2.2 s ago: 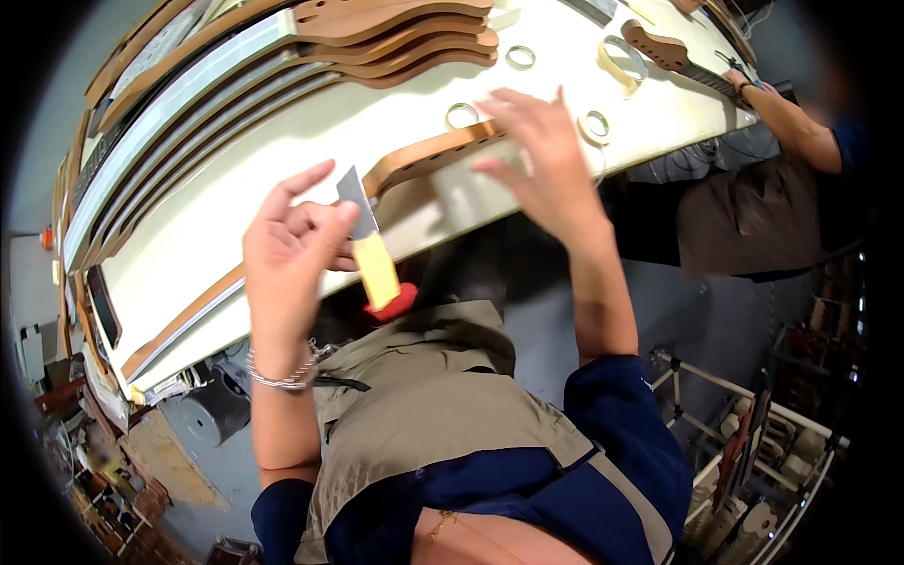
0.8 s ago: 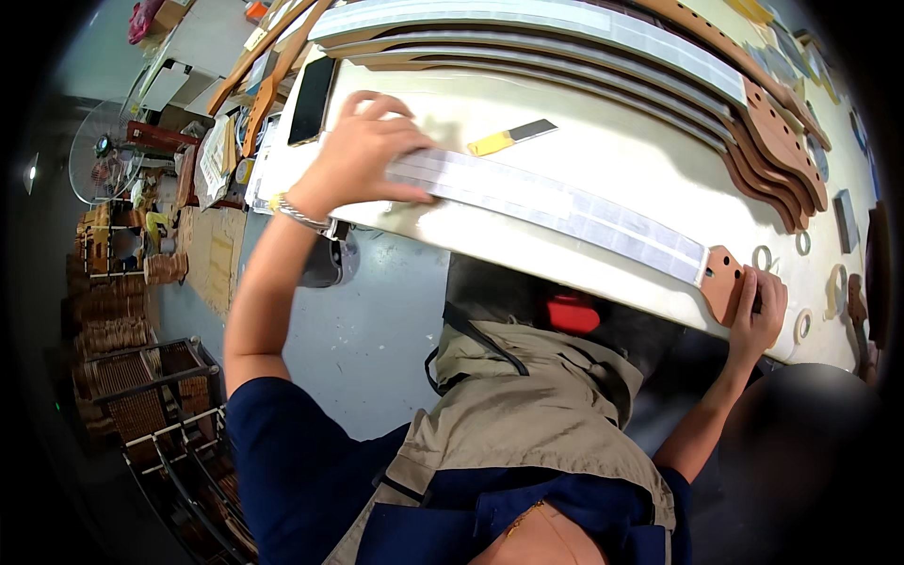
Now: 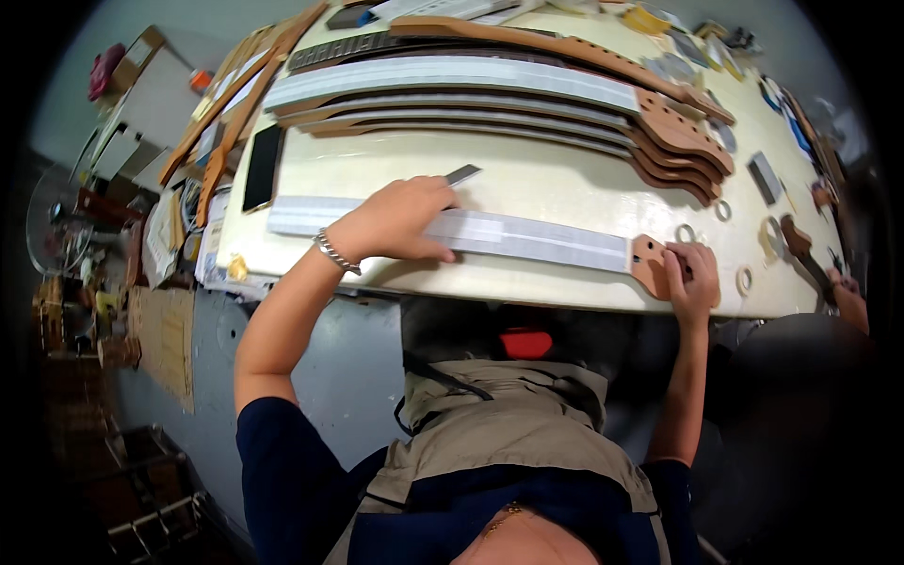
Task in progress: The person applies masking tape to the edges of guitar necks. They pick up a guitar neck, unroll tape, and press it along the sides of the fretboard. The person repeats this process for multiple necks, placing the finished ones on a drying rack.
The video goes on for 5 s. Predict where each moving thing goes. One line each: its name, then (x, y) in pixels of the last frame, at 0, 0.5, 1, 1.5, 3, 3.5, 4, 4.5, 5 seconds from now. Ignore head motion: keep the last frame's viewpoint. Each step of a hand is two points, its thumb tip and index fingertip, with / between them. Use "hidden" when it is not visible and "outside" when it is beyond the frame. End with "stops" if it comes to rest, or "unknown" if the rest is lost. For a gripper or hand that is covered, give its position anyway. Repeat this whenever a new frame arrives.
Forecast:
guitar neck with taped fretboard: (487, 233) (487, 233) (471, 246) (428, 261) (429, 246) (479, 263) (510, 268) (667, 364) (792, 398)
guitar neck with taped fretboard: (508, 73) (508, 73) (488, 86) (462, 194) (459, 215) (491, 233) (514, 240) (654, 332) (779, 374)
left hand: (450, 256)/(455, 208) (462, 251)/(460, 204) (467, 268)/(460, 223) (457, 280)/(481, 259) (454, 262)/(469, 244) (466, 264)/(427, 203) (450, 252)/(426, 204) (525, 295)/(497, 258) (557, 297)/(566, 206)
right hand: (672, 253)/(675, 248) (549, 110)/(549, 56) (556, 116)/(539, 59) (552, 240)/(535, 191) (542, 292)/(535, 224) (530, 293)/(526, 233) (519, 266)/(513, 220) (673, 371)/(709, 342) (749, 440)/(775, 443)

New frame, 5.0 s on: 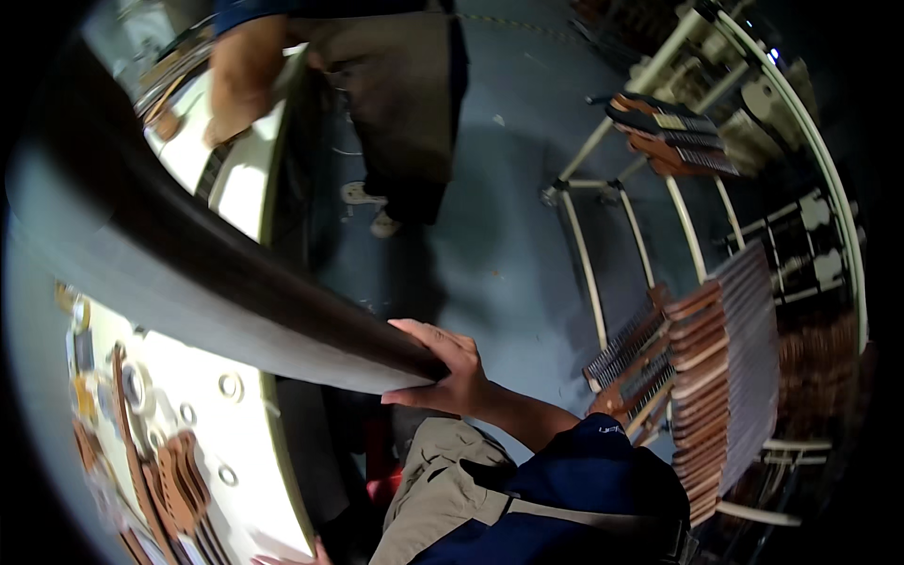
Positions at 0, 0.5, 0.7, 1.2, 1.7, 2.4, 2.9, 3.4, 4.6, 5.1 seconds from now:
guitar neck with taped fretboard: (318, 311) (647, 148) (716, 160) hidden hidden (870, 319) (861, 322) (868, 316) hidden hidden
guitar neck with taped fretboard: (297, 342) (609, 125) (695, 131) (819, 196) (862, 221) (863, 311) (855, 314) (863, 310) hidden hidden
left hand: (322, 538)/(262, 555) (310, 445)/(260, 428) (323, 398)/(284, 373) (358, 334)/(344, 322) (438, 243)/(431, 240) (818, 182)/(823, 194) unknown
right hand: (385, 395)/(392, 316) (610, 245)/(633, 208) (669, 228)/(689, 202) (799, 214)/(804, 216) unknown

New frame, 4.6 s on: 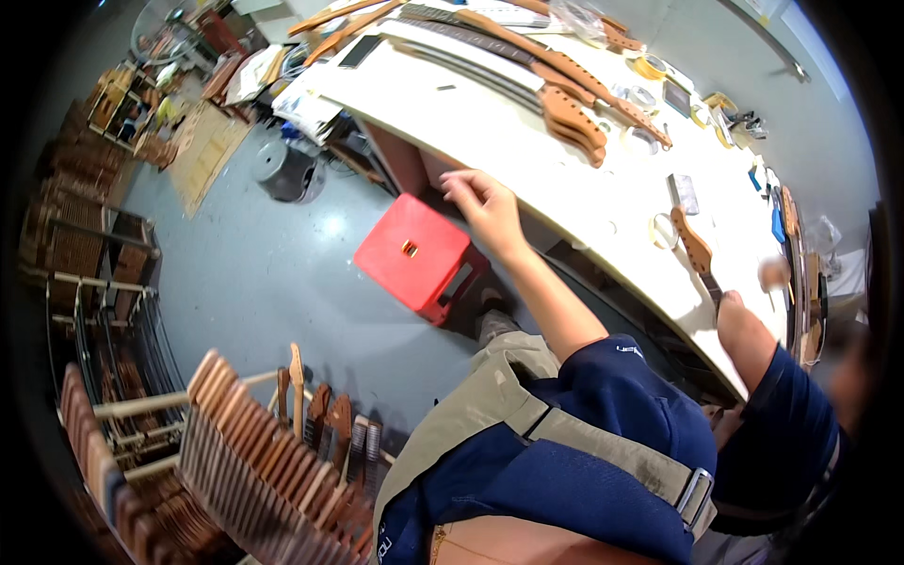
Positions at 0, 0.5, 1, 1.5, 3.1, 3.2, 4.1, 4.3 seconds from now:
stack of taped guitar necks: (494, 79) (494, 79) (475, 71) (466, 69) hidden hidden hidden hidden
left hand: outside (468, 96)/(468, 117) (487, 73)/(490, 90) (461, 66)/(471, 75) unknown
right hand: (452, 186)/(448, 177) (522, 73)/(531, 91) (506, 91)/(511, 105) (503, 97)/(516, 91) unknown

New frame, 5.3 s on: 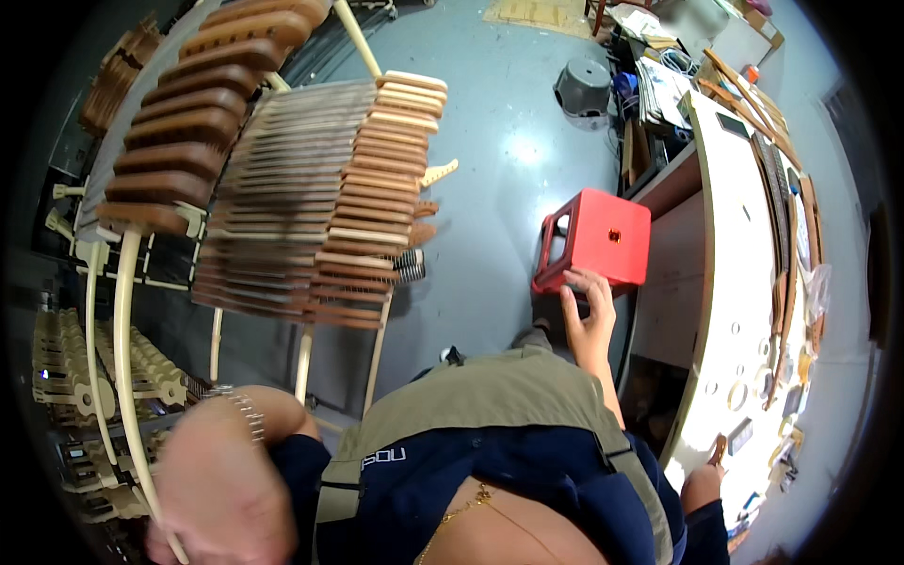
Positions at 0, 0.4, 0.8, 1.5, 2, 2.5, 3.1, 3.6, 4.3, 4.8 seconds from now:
red plastic stool: (603, 240) (603, 240) (603, 240) (603, 240) (603, 240) (603, 240) (600, 192) (548, 185) (576, 223) (593, 250)
right hand: (567, 293)/(573, 279) (620, 309)/(624, 293) (612, 339)/(613, 324) (641, 358)/(646, 355) (654, 374)/(658, 369) (649, 354)/(650, 350) (712, 281)/(723, 277) (706, 281)/(714, 278) (708, 275)/(719, 270) (718, 277)/(728, 274)

